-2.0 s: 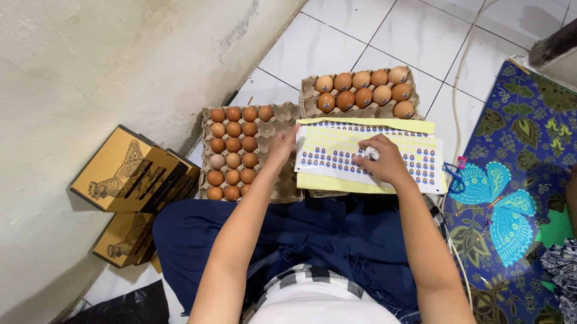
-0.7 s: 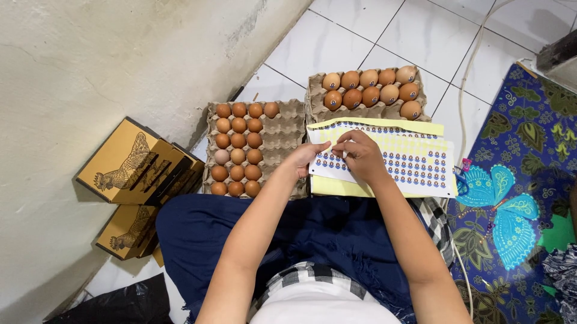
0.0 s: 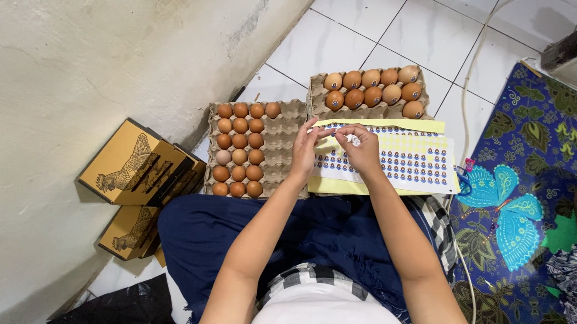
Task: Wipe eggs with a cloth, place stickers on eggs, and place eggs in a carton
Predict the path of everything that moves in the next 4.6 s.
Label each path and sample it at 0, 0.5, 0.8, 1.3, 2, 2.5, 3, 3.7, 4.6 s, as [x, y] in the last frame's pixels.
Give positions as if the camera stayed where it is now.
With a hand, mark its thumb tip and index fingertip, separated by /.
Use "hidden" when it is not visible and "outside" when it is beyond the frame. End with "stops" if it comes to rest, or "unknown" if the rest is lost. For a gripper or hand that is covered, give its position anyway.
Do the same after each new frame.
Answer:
brown egg: [272, 109] [272, 109] [272, 109] [269, 112] [274, 116] [315, 145] [313, 156] [302, 155] [307, 155]
small white cloth: [354, 140] [347, 144] [348, 137] [354, 140] [364, 144] [326, 154] [323, 141] [304, 157] [327, 135]
small blue logo sticker: [334, 132] [330, 133] [301, 125] [285, 115] [265, 102] [285, 120] [306, 138] hidden [308, 138]
left hand: [314, 128]/[317, 119] [329, 138]/[313, 121] [303, 127]/[296, 118] [275, 120]/[263, 113] [268, 109]/[269, 107] [301, 134]/[322, 130] [302, 149]/[310, 142] [295, 141]/[307, 143] [294, 143]/[308, 139]
right hand: [335, 136]/[337, 133] [333, 136]/[329, 134] [342, 132]/[348, 129] [335, 144]/[346, 139] [368, 143]/[368, 123] [332, 152]/[330, 143] [326, 128]/[318, 132] [308, 140]/[296, 152] [336, 131]/[320, 135]

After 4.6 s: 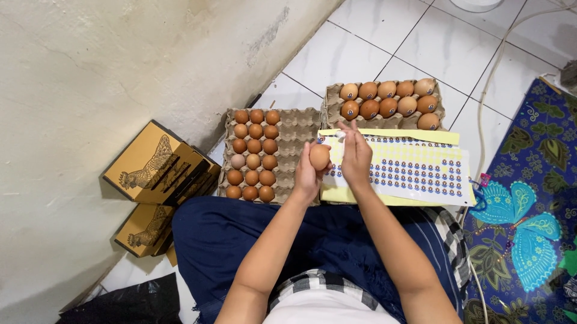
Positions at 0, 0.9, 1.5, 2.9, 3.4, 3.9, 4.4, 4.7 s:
brown egg: [319, 157] [311, 156] [305, 155] hidden hidden [305, 159] [310, 164] [305, 162]
small white cloth: [342, 136] [321, 143] [310, 151] [314, 157] [316, 159] [307, 159] [324, 140] [311, 152]
left hand: [307, 144]/[322, 141] [302, 143]/[316, 145] [299, 139]/[315, 140] [306, 144]/[319, 133] [309, 141]/[324, 136] [302, 142]/[318, 142] [305, 151]/[315, 151] [299, 150]/[311, 150]
right hand: [351, 132]/[334, 136] [329, 126]/[316, 140] [316, 142]/[304, 143] [305, 150]/[299, 145] [324, 139]/[314, 145] [312, 153]/[301, 144] [329, 128]/[318, 130] [312, 149]/[305, 144]

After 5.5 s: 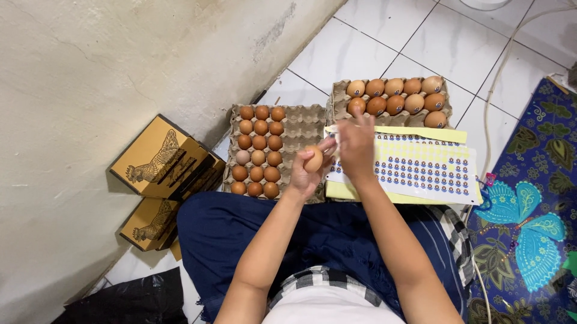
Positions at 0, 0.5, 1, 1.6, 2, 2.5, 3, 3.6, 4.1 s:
brown egg: [312, 159] hidden hidden [311, 157] [309, 154] [318, 159] [321, 152] [360, 136] [366, 145]
small white cloth: [333, 135] [305, 156] [309, 153] [336, 151] [353, 150] [350, 152] [352, 154] [397, 150] [397, 139]
small blue logo sticker: [331, 148] hidden hidden [333, 150] [328, 143] [331, 140] [332, 140] [379, 138] [375, 143]
left hand: [312, 152]/[330, 139] [286, 146]/[317, 142] [290, 156]/[319, 151] [279, 148]/[323, 143] [277, 146]/[319, 141] [293, 147]/[330, 151] [300, 138]/[329, 141] [353, 126]/[362, 123] [361, 143]/[370, 133]
right hand: [339, 127]/[336, 135] [306, 155]/[304, 151] [312, 146]/[303, 147] [350, 129]/[344, 119] [336, 140]/[338, 138] [335, 141]/[336, 141] [338, 142]/[339, 144] [386, 138]/[385, 143] [377, 143]/[378, 142]

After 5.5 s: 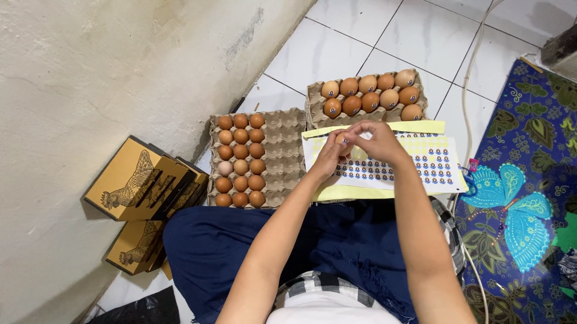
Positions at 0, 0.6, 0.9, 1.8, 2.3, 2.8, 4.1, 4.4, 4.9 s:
small white cloth: [364, 137] [360, 147] [362, 142] [361, 144] [364, 133] [368, 139] [361, 145] [361, 146] [353, 146]
left hand: [344, 144]/[347, 133] [342, 142]/[346, 131] [347, 140]/[351, 131] [344, 142]/[345, 134] [329, 136]/[339, 131] [334, 141]/[343, 131] [342, 146]/[342, 129] stops
right hand: [346, 137]/[346, 139] [358, 133]/[356, 132] [350, 133]/[347, 137] [367, 130]/[364, 127] [362, 133]/[367, 127] [367, 136]/[367, 125] [345, 138]/[345, 144] [346, 138]/[345, 143] [352, 137]/[350, 123]

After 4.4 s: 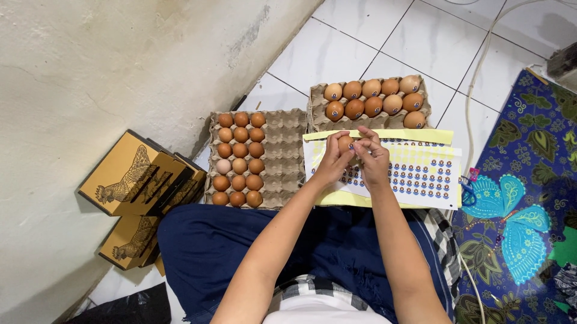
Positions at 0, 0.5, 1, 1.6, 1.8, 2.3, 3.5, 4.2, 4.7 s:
left hand: [353, 153]/[350, 134] [350, 149]/[348, 135] [350, 152]/[351, 139] [343, 145]/[348, 138] [340, 146]/[346, 138] [335, 141]/[346, 137] [347, 149]/[358, 142] [343, 144]/[354, 139] [340, 143]/[349, 137]
right hand: [353, 143]/[352, 148] [360, 143]/[358, 129] [355, 138]/[352, 139] [349, 145]/[350, 147] [359, 138]/[357, 145] [362, 149]/[371, 139] [361, 140]/[358, 137] stops

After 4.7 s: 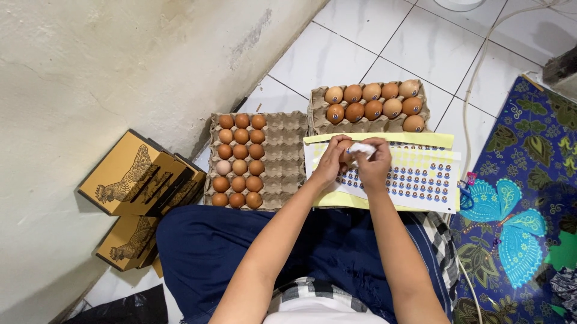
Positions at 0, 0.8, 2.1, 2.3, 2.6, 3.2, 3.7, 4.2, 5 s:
right hand: [353, 147]/[362, 144] [346, 149]/[354, 149] [355, 145]/[359, 146] [351, 147]/[357, 148] [352, 145]/[357, 146] [361, 144]/[364, 148] [349, 147]/[355, 150] [351, 146]/[356, 149] [365, 142]/[367, 147]

